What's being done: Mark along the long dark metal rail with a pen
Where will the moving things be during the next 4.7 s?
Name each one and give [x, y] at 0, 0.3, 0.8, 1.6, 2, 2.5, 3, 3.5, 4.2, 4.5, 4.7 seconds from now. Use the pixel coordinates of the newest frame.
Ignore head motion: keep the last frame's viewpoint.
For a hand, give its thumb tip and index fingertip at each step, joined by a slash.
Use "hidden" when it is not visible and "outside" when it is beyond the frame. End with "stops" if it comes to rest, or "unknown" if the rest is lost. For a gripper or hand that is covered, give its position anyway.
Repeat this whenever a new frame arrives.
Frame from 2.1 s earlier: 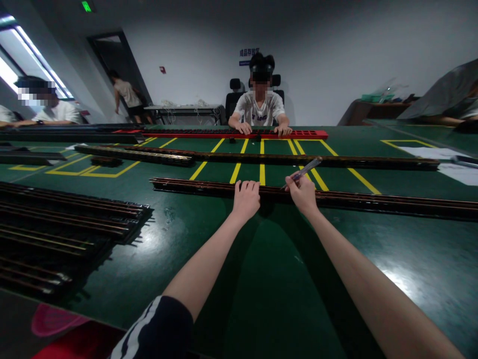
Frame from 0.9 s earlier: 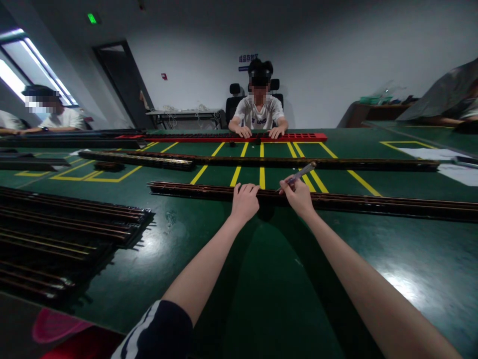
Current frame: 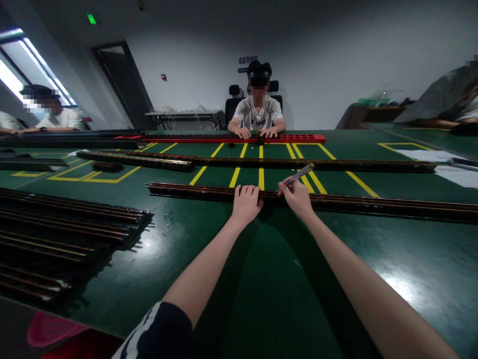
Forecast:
left hand: [261, 198]/[260, 190] [259, 197]/[259, 189] [259, 198]/[260, 189] [257, 198]/[260, 190] [254, 200]/[262, 189] [253, 199]/[261, 189] [252, 198]/[261, 189] [250, 197]/[259, 189] [262, 198]/[259, 189] stops

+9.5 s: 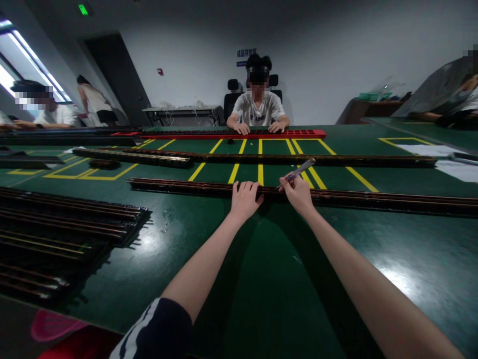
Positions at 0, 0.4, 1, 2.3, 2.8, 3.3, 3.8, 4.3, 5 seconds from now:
left hand: [263, 194]/[261, 186] [263, 194]/[261, 186] [261, 194]/[258, 186] [259, 194]/[258, 184] [258, 193]/[260, 185] [256, 194]/[260, 184] [252, 194]/[258, 185] [258, 194]/[259, 184] [262, 194]/[259, 186]

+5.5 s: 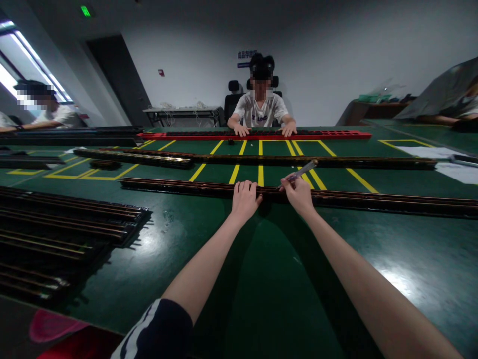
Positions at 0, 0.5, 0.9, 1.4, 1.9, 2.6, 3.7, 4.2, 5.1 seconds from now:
long dark metal rail: [294, 196] [291, 196] [291, 197] [291, 196] [291, 196] [288, 197] [281, 196] stops
left hand: [261, 195]/[258, 187] [259, 193]/[256, 186] [259, 194]/[256, 186] [259, 195]/[259, 185] [258, 195]/[259, 186] [257, 194]/[258, 186] [250, 194]/[257, 184] [249, 194]/[258, 185] [261, 195]/[260, 186]

